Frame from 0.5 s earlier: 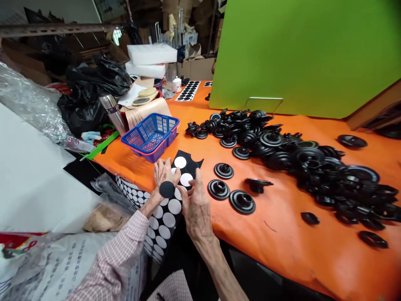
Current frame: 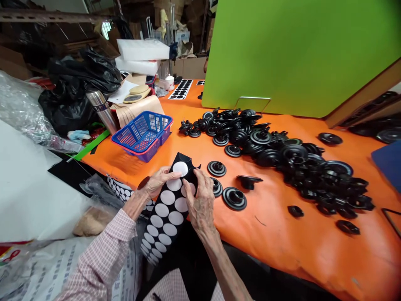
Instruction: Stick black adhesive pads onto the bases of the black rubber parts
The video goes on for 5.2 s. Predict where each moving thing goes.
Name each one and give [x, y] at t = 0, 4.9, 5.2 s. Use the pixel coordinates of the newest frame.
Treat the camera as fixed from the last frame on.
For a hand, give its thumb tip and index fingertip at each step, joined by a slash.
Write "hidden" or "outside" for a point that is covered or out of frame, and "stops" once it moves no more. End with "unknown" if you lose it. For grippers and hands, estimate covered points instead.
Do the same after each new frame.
round black adhesive pad: [144, 183] hidden [102, 232]

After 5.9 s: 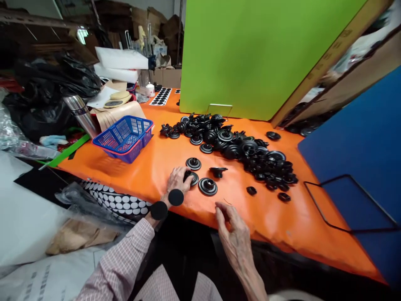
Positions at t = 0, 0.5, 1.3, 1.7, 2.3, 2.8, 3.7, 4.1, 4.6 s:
round black adhesive pad: [159, 211] [150, 232] [125, 254] [126, 259] [126, 261] [128, 261] [126, 212] [130, 225] [147, 230]
round black adhesive pad: [176, 197] [170, 216] [204, 216] [198, 212] [191, 213] [187, 211] [171, 173] stops
round black rubber part: [191, 178] [189, 187] [184, 205] [188, 208] [190, 212] [187, 211] [171, 173] stops
round black rubber part: [208, 186] [208, 186] [208, 186] [208, 186] [208, 186] [208, 186] [207, 186] [199, 193] [192, 191]
left hand: [193, 176]/[193, 173] [192, 185]/[189, 183] [188, 206]/[183, 193] [191, 216]/[189, 196] [192, 221]/[192, 199] [188, 211]/[188, 200] [174, 172]/[170, 164] [187, 187]/[187, 180] [194, 193]/[191, 190]
right hand: [218, 209]/[215, 206] [179, 214]/[167, 197] [210, 216]/[216, 207] [207, 211]/[205, 217] [200, 211]/[198, 217] [197, 211]/[196, 216] [208, 186]/[209, 179] [204, 187]/[195, 191] [152, 227]/[141, 221]

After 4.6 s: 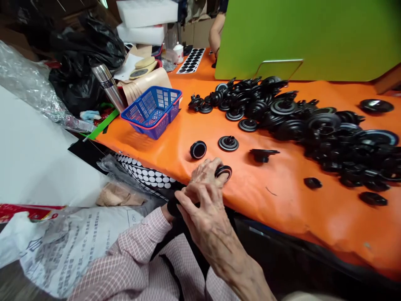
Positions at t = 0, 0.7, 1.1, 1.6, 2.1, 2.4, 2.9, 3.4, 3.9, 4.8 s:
round black adhesive pad: [174, 207] [238, 196] [232, 195] [226, 194] [218, 190] [205, 184] [180, 150] hidden hidden hidden
round black rubber part: [223, 173] [230, 193] [232, 195] [226, 193] [218, 189] [205, 183] [180, 149] hidden hidden hidden
round black rubber part: [228, 143] [228, 143] [228, 143] [228, 143] [228, 143] [228, 143] [228, 143] [228, 143] [228, 149] [223, 174]
round black rubber part: [263, 155] [263, 155] [263, 155] [263, 155] [263, 155] [263, 155] [263, 155] [263, 155] [256, 168] [258, 168]
small black nut: [313, 183] [313, 183] [313, 183] [313, 183] [313, 183] [313, 183] [313, 183] [313, 183] [313, 183] [249, 183]
left hand: [228, 176]/[223, 172] [233, 202]/[235, 185] [232, 205]/[237, 185] [231, 201]/[234, 186] [222, 190]/[222, 183] [210, 179]/[211, 176] [189, 140]/[185, 141] [171, 108]/[168, 107] [229, 147]/[230, 144] [239, 178]/[225, 164]
right hand: [180, 204]/[169, 197] [251, 195]/[245, 198] [246, 197]/[240, 200] [239, 195]/[236, 199] [225, 194]/[218, 189] [216, 182]/[219, 177] [195, 140]/[199, 142] [194, 136]/[185, 132] [267, 156]/[258, 163] [250, 187]/[251, 176]

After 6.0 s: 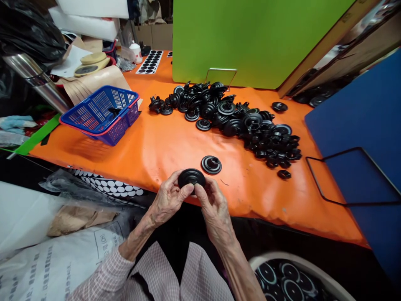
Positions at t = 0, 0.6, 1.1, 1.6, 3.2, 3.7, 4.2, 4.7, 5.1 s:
round black rubber part: [192, 180] [191, 180] [180, 154] [173, 154] stops
round black rubber part: [204, 125] [204, 125] [204, 125] [201, 127] [210, 146] stops
round black rubber part: hidden hidden hidden hidden [195, 152] [189, 167] [196, 186] [194, 184] [198, 186]
small black nut: hidden hidden hidden hidden [244, 181] [244, 188] [211, 189] [202, 192] [199, 193]
left hand: [194, 185]/[194, 174] [194, 191]/[193, 172] [190, 153]/[184, 149] [162, 98]/[156, 91] [197, 159]/[201, 154] [197, 174]/[189, 163] [197, 181]/[198, 177] [205, 190]/[201, 179] [202, 194]/[200, 181]
right hand: [196, 184]/[195, 179] [195, 185]/[195, 181] [210, 146]/[207, 145] [203, 124]/[200, 119] [250, 179]/[243, 178] [244, 189]/[240, 182] [208, 194]/[208, 181] [204, 198]/[203, 179] [203, 191]/[201, 186]

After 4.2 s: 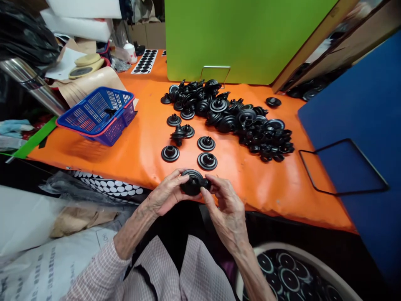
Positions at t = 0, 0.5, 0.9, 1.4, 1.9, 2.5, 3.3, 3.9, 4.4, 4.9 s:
round black rubber part: [192, 181] [190, 180] [194, 181] [178, 166] [187, 154] stops
round black rubber part: [179, 135] [179, 135] [179, 135] [179, 135] [176, 131] [187, 163] [183, 178] [188, 178] [191, 182] [195, 185]
small black nut: [206, 184] [197, 187] [195, 188] hidden hidden hidden hidden hidden hidden hidden
small black nut: hidden hidden hidden hidden [242, 170] [256, 163] [251, 168] [202, 184] [198, 188] [197, 193]
left hand: [192, 177]/[194, 173] [200, 185]/[197, 175] [197, 188]/[196, 177] [188, 164]/[180, 156] [186, 133]/[181, 130] [187, 161]/[191, 153] [190, 182]/[190, 164] [194, 185]/[185, 172] [195, 190]/[190, 175] [202, 194]/[199, 183]
right hand: [203, 189]/[203, 177] [200, 192]/[199, 175] [198, 186]/[197, 182] [252, 164]/[248, 163] [245, 165]/[246, 174] [178, 170]/[184, 148] [250, 161]/[249, 157] [199, 191]/[199, 181] [198, 193]/[198, 179] [201, 190]/[200, 183]

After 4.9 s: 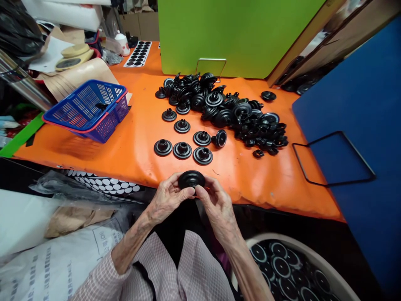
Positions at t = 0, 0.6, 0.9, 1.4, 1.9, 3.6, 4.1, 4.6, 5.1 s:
round black rubber part: [191, 180] [171, 153] [168, 153] stops
round black rubber part: [219, 139] [222, 136] [231, 144] [192, 181] [183, 178] [186, 163] stops
round black rubber part: [169, 115] [169, 115] [169, 115] [169, 115] [169, 115] [169, 115] [172, 114] [151, 137] [180, 184]
small black nut: [258, 154] [258, 154] [258, 154] [260, 153] [234, 170] hidden hidden hidden hidden
small black nut: hidden hidden hidden hidden hidden hidden hidden [239, 160] [209, 183]
left hand: [198, 188]/[195, 178] [178, 150]/[171, 146] [182, 155]/[179, 155] [190, 171]/[192, 174] [185, 174]/[185, 174] [190, 149]/[182, 145] [176, 117]/[174, 112] [159, 136]/[155, 131] [182, 186]/[181, 175]
right hand: [197, 185]/[197, 178] [215, 142]/[217, 139] [234, 141]/[225, 145] [257, 151]/[255, 149] [234, 172]/[230, 169] [201, 150]/[201, 146] [239, 135]/[236, 137] [241, 156]/[238, 158] [211, 185]/[208, 176]

